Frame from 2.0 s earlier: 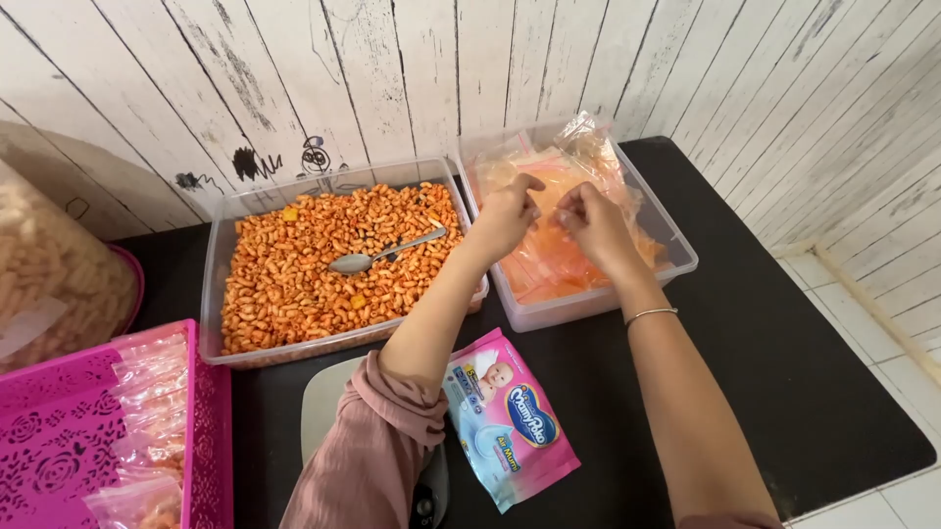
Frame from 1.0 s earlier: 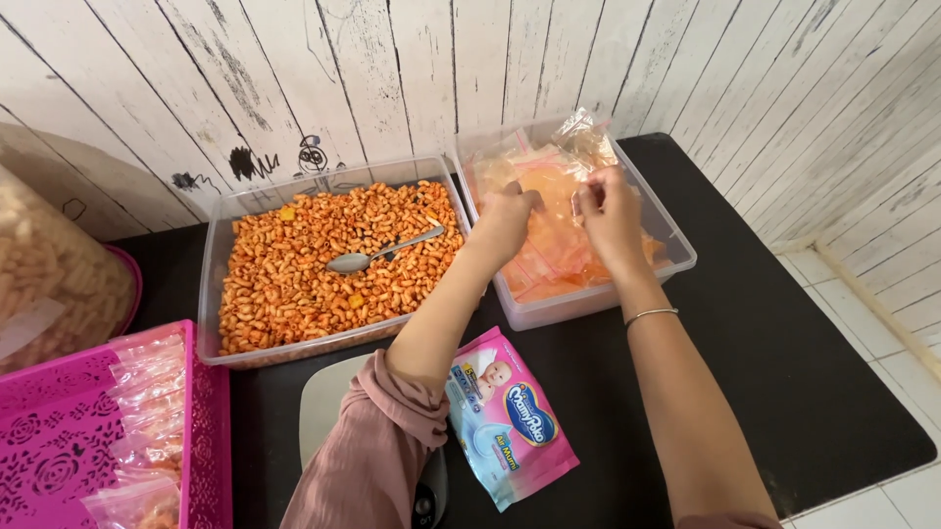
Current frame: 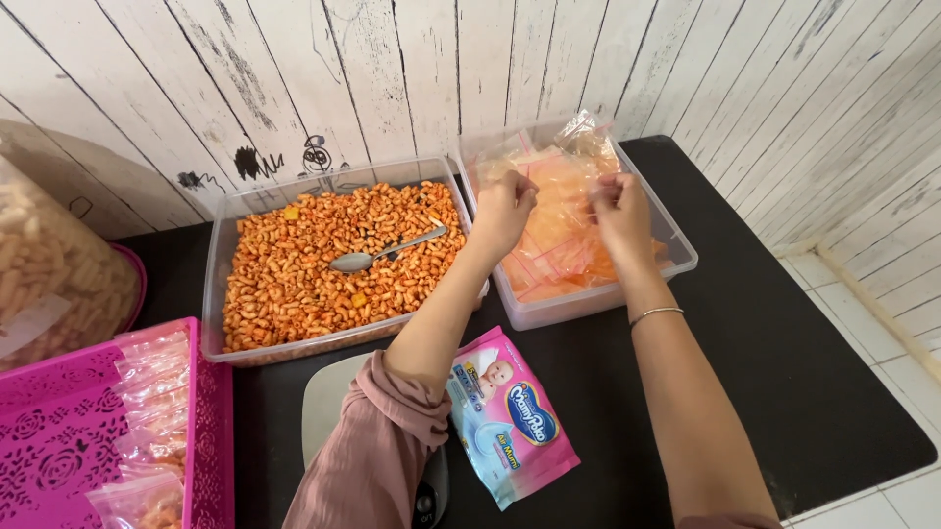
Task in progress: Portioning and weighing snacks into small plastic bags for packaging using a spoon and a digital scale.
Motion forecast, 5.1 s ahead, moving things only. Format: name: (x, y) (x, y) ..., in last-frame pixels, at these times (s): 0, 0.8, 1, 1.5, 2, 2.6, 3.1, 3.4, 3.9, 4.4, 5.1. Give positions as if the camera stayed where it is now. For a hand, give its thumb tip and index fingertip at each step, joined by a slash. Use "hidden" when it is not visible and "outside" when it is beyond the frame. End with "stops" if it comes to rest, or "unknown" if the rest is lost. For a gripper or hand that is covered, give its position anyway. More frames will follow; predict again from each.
small clear zip bag: (566, 194) (565, 193) (564, 190) (563, 190) (553, 206) (551, 212) (551, 208) (556, 210) (555, 208) (561, 205) (562, 202)
left hand: (533, 193)/(533, 192) (530, 192)/(532, 190) (530, 192)/(533, 191) (529, 190)/(534, 188) (545, 198)/(537, 196) (548, 206)/(538, 205) (547, 210)/(533, 211) (566, 230)/(542, 169) (558, 240)/(556, 181) (558, 235)/(559, 180) (561, 228)/(557, 186)
right hand: (595, 190)/(602, 183) (584, 201)/(578, 177) (585, 203)/(581, 169) (578, 204)/(579, 175) (545, 217)/(546, 187) (556, 211)/(555, 193) (557, 206)/(543, 197) (572, 205)/(547, 197) (546, 212)/(548, 200) (550, 210)/(553, 191) (577, 191)/(572, 185)

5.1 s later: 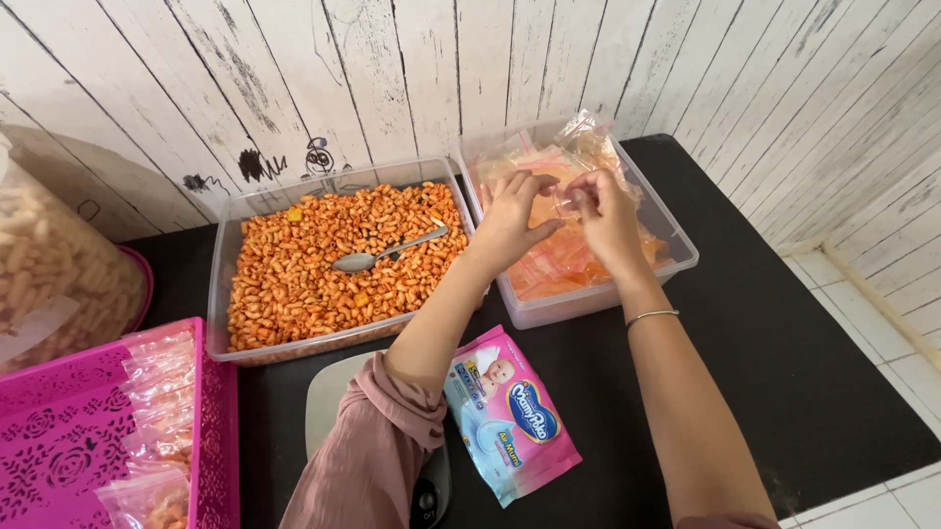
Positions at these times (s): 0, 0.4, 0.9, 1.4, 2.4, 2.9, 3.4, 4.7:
small clear zip bag: (562, 201) (556, 199) (438, 185) (315, 222) (319, 224) (317, 225) (322, 227) (308, 222)
metal spoon: (388, 251) (388, 251) (388, 251) (388, 251) (388, 227) (399, 232) (409, 195) (390, 218)
left hand: (561, 227)/(556, 185) (559, 217)/(550, 178) (459, 198)/(437, 164) (334, 226)/(305, 201) (338, 229)/(305, 202) (334, 227)/(306, 203) (339, 232)/(308, 208) (323, 222)/(295, 205)
right hand: (576, 190)/(571, 185) (577, 187)/(574, 181) (489, 165)/(487, 164) (427, 230)/(425, 229) (412, 203)/(401, 208) (422, 205)/(407, 217) (452, 173)/(435, 180) (410, 177)/(404, 194)

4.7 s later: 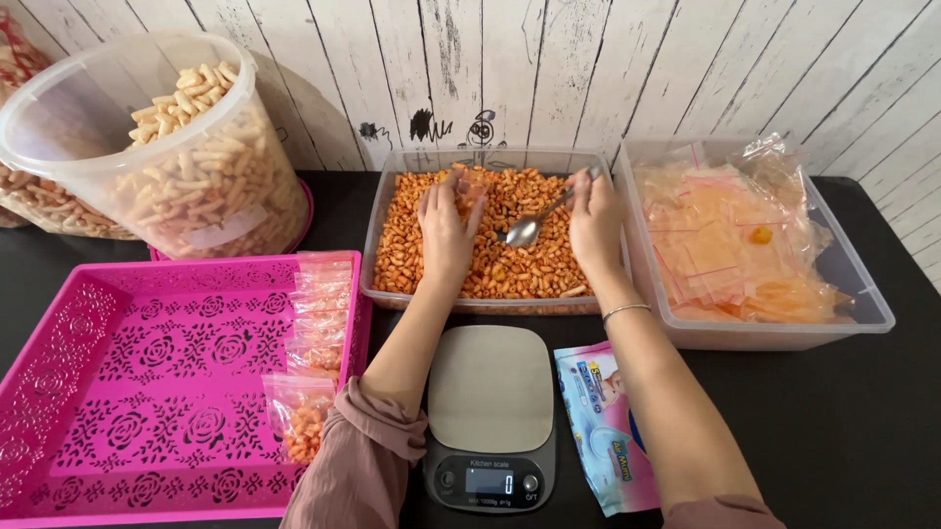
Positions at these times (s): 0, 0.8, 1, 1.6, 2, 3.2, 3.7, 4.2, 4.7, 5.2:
small clear zip bag: (468, 194) (467, 194) (472, 194) (472, 197) (456, 193) (472, 203) (474, 207) (499, 235) (507, 246) (506, 235)
metal spoon: (550, 209) (563, 192) (557, 164) (503, 177) (543, 193) (545, 171) (551, 225) (531, 256) stops
left hand: (480, 197)/(461, 175) (480, 197)/(454, 170) (490, 204)/(460, 172) (490, 204)/(466, 174) (469, 193)/(441, 167) (494, 207)/(451, 171) (502, 211)/(472, 197) (528, 227)/(498, 216) (526, 224)/(501, 215) (522, 265)/(497, 222)
right hand: (584, 172)/(568, 188) (623, 174)/(600, 180) (623, 144)/(598, 151) (523, 171)/(514, 168) (575, 168)/(561, 175) (597, 163)/(574, 163) (579, 218)/(592, 210) (490, 249)/(502, 218) (505, 261)/(506, 246) (508, 271)/(520, 232)

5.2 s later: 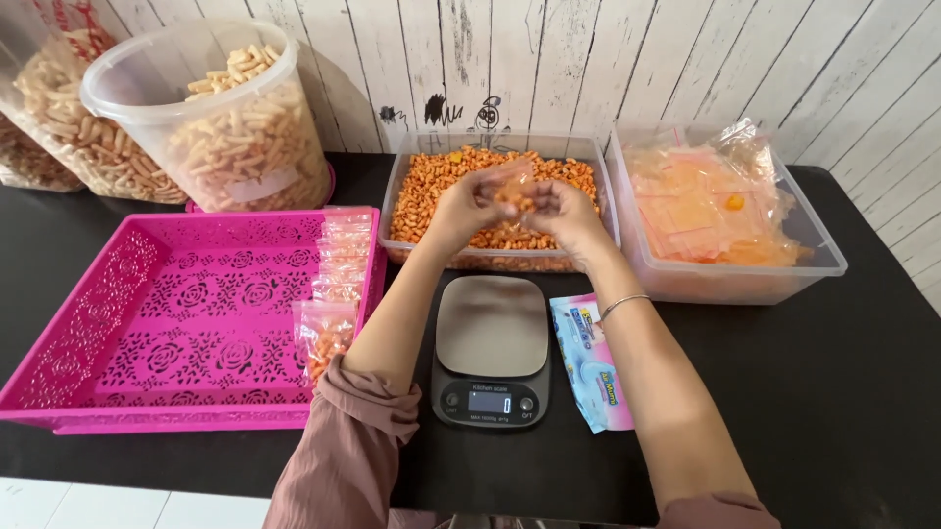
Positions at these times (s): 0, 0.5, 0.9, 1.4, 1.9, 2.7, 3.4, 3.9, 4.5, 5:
small clear zip bag: (512, 191) (504, 221) (503, 250) (499, 294) (498, 299) (498, 299) (505, 195) (502, 184) (492, 181) (485, 176)
left hand: (526, 211)/(504, 179) (511, 234)/(493, 210) (500, 235)/(487, 236) (486, 270)/(482, 275) (474, 246)/(462, 252) (480, 249)/(467, 253) (516, 211)/(472, 162) (516, 197)/(486, 146) (496, 186)/(477, 149) (489, 183)/(469, 146)
right hand: (513, 221)/(524, 189) (509, 236)/(515, 212) (512, 239)/(514, 241) (512, 290)/(517, 278) (533, 276)/(533, 266) (522, 271)/(526, 267) (532, 188)/(535, 190) (513, 188)/(518, 185) (548, 208)/(553, 203) (562, 215)/(564, 203)

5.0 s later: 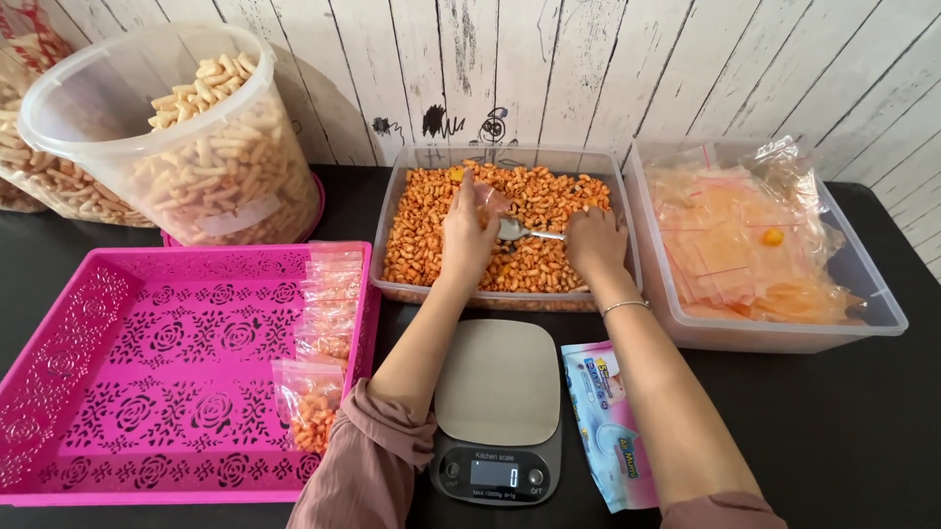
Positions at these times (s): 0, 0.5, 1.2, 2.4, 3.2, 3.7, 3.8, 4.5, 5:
small clear zip bag: (488, 204) (485, 207) (485, 206) (489, 207) (490, 227) (504, 292) (507, 310) (494, 341) (495, 348)
metal spoon: (541, 234) (557, 210) (566, 209) (560, 218) (547, 240) (538, 256) stops
left hand: (493, 212)/(470, 170) (491, 214)/(465, 174) (488, 216)/(460, 174) (511, 211)/(467, 173) (516, 219)/(473, 197) (501, 279)/(482, 244) (503, 290)/(484, 262) (484, 307)/(466, 275) (478, 293)/(466, 276)
right hand: (572, 239)/(575, 225) (585, 194)/(582, 197) (617, 194)/(597, 199) (599, 205)/(602, 199) (508, 257)/(512, 233) (510, 298)/(516, 283) (511, 314)/(518, 296) (524, 316)/(532, 294) (528, 305)/(534, 298)

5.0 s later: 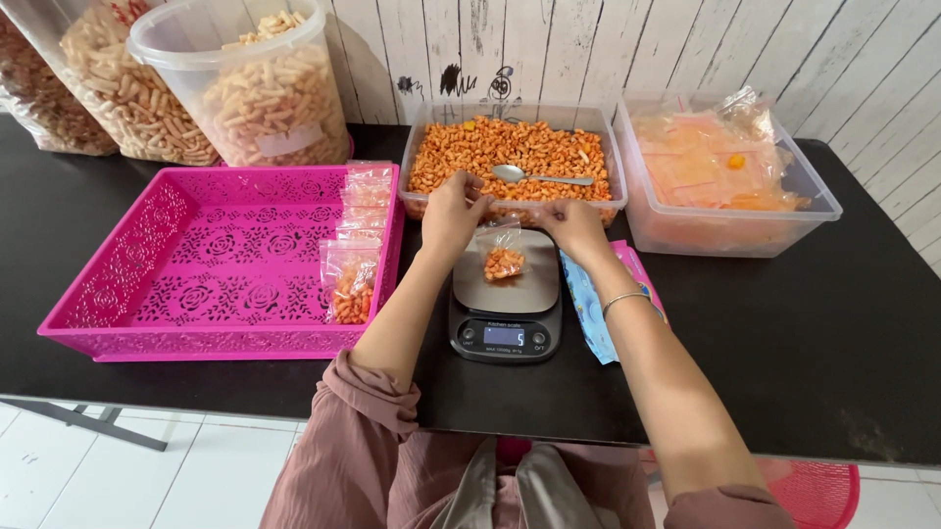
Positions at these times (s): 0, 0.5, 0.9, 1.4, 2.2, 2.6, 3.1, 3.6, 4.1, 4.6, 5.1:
small clear zip bag: (503, 256) (505, 254) (521, 204) (529, 200) (364, 225) (338, 281) (344, 287) (363, 278) (359, 280) stops
left hand: (489, 201)/(479, 188) (496, 200)/(489, 187) (520, 190)/(520, 183) (518, 184)/(515, 181) (342, 194)/(342, 198) (323, 258)/(321, 260) (331, 274)/(333, 278) (350, 269)/(349, 266) (348, 261)/(346, 258) stops
right hand: (531, 213)/(536, 213) (513, 225)/(515, 218) (530, 188)/(533, 178) (551, 184)/(554, 178) (386, 214)/(385, 193) (357, 272)/(346, 252) (356, 287)/(348, 277) (368, 268)/(373, 262) (366, 273)/(373, 265) (360, 258)/(368, 257) (358, 245)/(369, 254)

